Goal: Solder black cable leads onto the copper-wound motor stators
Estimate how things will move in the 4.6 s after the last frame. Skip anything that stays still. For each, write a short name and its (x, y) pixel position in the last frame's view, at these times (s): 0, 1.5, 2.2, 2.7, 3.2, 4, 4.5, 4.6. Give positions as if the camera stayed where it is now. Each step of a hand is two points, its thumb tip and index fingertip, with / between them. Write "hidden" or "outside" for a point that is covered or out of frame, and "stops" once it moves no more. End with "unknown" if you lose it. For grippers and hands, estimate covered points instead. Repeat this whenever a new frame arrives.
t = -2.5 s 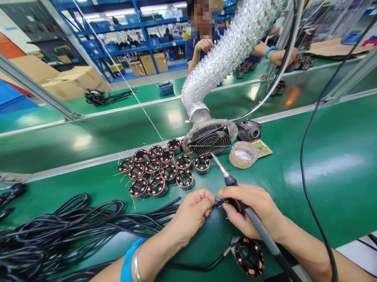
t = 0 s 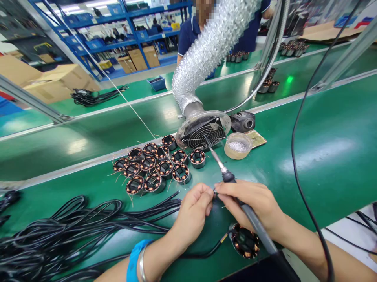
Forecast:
soldering iron: (245, 207) (255, 204) (308, 220) (302, 224) (302, 250) (293, 193) (262, 206) (250, 207)
left hand: (217, 185)/(210, 202) (219, 192)/(216, 204) (220, 192)/(219, 206) (219, 192)/(219, 207) (218, 195)/(216, 209) (218, 194)/(217, 208) (219, 191)/(219, 205) (218, 190)/(219, 206)
right hand: (226, 194)/(217, 194) (231, 193)/(228, 186) (274, 211)/(264, 201) (266, 212)/(257, 207) (270, 231)/(254, 221) (267, 177)/(266, 165) (237, 196)/(234, 189) (232, 199)/(227, 193)

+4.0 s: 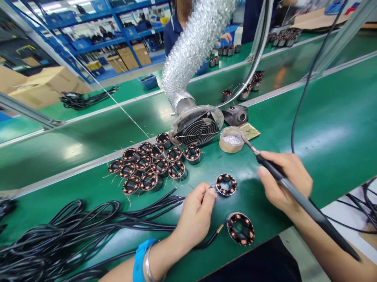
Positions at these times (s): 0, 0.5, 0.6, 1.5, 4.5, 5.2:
soldering iron: (284, 181) (255, 196) (243, 198) (246, 196) (156, 136) (159, 106)
copper-wound motor stator: (226, 185) (225, 184) (225, 183) (226, 183) (132, 147) (140, 111)
copper-wound motor stator: (240, 229) (240, 229) (240, 229) (240, 229) (134, 165) (140, 117)
black power cable: (150, 226) (151, 225) (152, 224) (147, 223) outside (80, 127)
black power cable: (109, 260) (109, 260) (109, 260) (109, 260) outside (80, 124)
left hand: (213, 188)/(214, 202) (214, 185)/(215, 199) (213, 184)/(215, 199) (215, 184)/(213, 190) outside (73, 146)/(67, 145)
right hand: (259, 168)/(258, 156) (231, 188)/(228, 182) (226, 191)/(221, 186) (224, 188)/(221, 182) (146, 152)/(136, 141) (138, 111)/(140, 106)

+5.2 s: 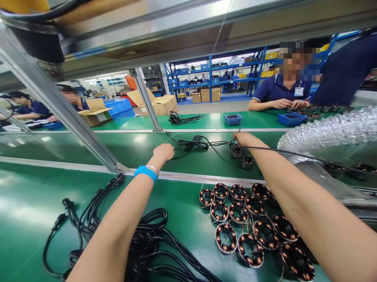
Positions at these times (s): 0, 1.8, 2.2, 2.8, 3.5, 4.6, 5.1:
soldering iron: (253, 146) hidden hidden hidden outside hidden hidden
copper-wound motor stator: (237, 146) (243, 188) stops
copper-wound motor stator: (235, 151) (234, 194) stops
black power cable: (194, 144) (174, 174) stops
black power cable: (197, 143) (180, 174) stops
copper-wound motor stator: hidden (320, 272) outside outside stops
left hand: (175, 153)/(171, 149) outside/(334, 273) outside outside outside outside outside

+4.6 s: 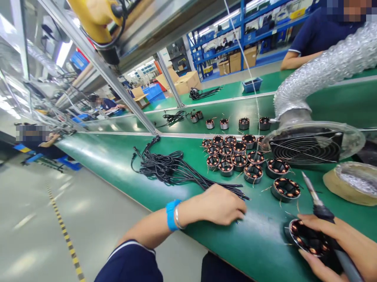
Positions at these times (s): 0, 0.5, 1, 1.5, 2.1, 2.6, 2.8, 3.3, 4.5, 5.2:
soldering iron: hidden hidden hidden outside (355, 256) (318, 248) (341, 253) (342, 241) outside outside
copper-wound motor stator: hidden hidden hidden (332, 243) (322, 226) (322, 226) (322, 226) (316, 223) (313, 225) (313, 225)
black power cable: (197, 180) (181, 174) (175, 172) (203, 180) (208, 179) stops
left hand: (244, 218)/(245, 221) (210, 190)/(209, 189) (217, 180)/(205, 182) (269, 212)/(259, 221) (291, 208)/(278, 223) (280, 197)/(273, 207) (286, 208)/(279, 219) (287, 208)/(275, 216) (281, 203)/(269, 206) (281, 202)/(270, 207)

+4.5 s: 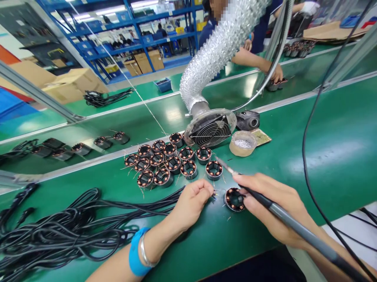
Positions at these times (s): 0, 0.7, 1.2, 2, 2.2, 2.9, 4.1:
soldering iron: (274, 208) (293, 206) (285, 213) (295, 228) (294, 225) (249, 216) (301, 220)
left hand: (215, 188)/(210, 196) (215, 187)/(210, 197) (216, 188)/(211, 197) (216, 188)/(211, 198) (216, 188)/(211, 197) (219, 193)/(214, 206) (222, 189)/(213, 200)
right hand: (247, 196)/(233, 182) (262, 197)/(255, 195) (257, 204)/(247, 199) (264, 212)/(251, 202) (259, 206)/(248, 195) (229, 200)/(219, 198) (265, 209)/(250, 194)

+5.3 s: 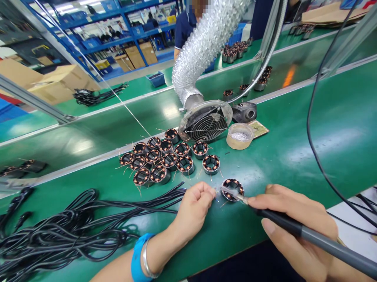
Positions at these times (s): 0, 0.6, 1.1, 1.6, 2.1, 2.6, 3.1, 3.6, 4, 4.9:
soldering iron: (302, 231) (299, 223) (245, 215) (246, 223) (250, 211) (253, 206) (255, 207) (251, 208) (276, 220) (313, 222)
left hand: (219, 188)/(211, 199) (219, 186)/(211, 198) (215, 191)/(213, 204) (219, 191)/(214, 206) (222, 189)/(214, 202) (222, 187)/(216, 199) (220, 188)/(214, 202) (217, 188)/(213, 203) (218, 190)/(215, 206) (218, 191)/(215, 207)
right hand: (268, 216)/(251, 208) (266, 207)/(251, 193) (227, 194)/(216, 198) (228, 201)/(218, 201) (227, 203)/(223, 194) (233, 191)/(229, 188) (232, 193)/(228, 188) (235, 193)/(225, 187) (249, 201)/(238, 188) (277, 211)/(265, 205)

